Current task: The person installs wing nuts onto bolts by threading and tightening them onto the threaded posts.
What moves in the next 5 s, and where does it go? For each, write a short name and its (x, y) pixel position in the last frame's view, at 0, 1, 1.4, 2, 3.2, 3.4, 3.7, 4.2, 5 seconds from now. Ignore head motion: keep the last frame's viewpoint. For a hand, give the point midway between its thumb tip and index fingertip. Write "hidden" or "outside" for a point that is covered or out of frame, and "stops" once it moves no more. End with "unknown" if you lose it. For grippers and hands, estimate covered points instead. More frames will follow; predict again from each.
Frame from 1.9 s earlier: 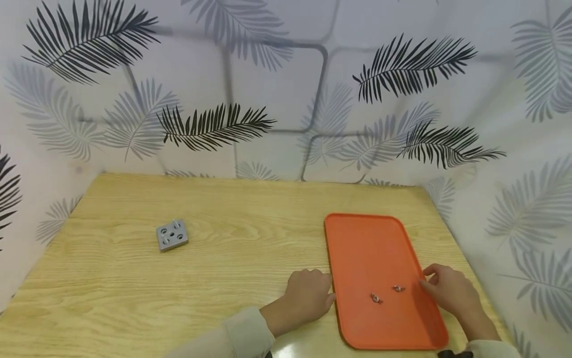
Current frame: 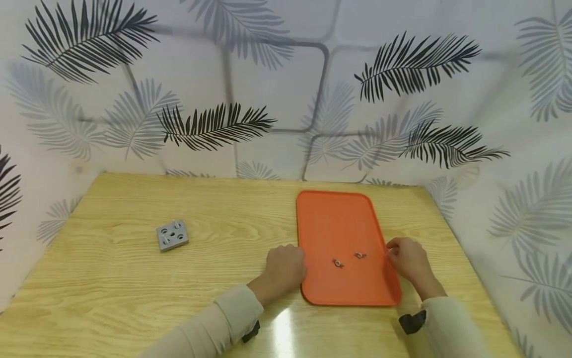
square metal plate with bolts: (173, 236) (172, 235) (172, 234) (178, 235) (241, 249) stops
metal wing nut: (338, 264) (338, 264) (338, 264) (338, 264) (334, 259) (334, 259) (333, 257) (318, 251) (251, 233)
left hand: (298, 261) (207, 222) (181, 229) (187, 232) (244, 245) stops
right hand: (382, 246) (358, 244) (343, 249) (338, 251) (329, 256) (329, 255) (330, 255) (313, 247) (253, 231)

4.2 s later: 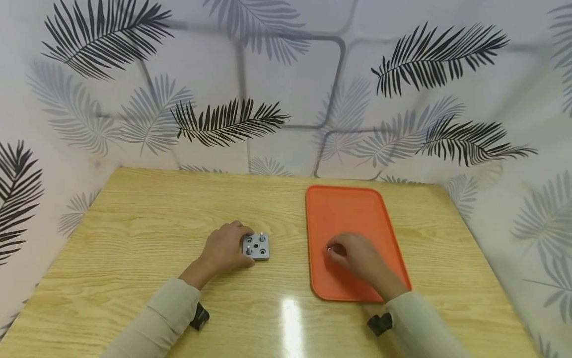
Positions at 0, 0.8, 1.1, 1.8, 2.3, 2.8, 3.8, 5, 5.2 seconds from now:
metal wing nut: (330, 250) (263, 230) stops
right hand: (325, 245) (265, 228) (262, 230) (265, 230) (261, 226) (262, 229) (269, 230) stops

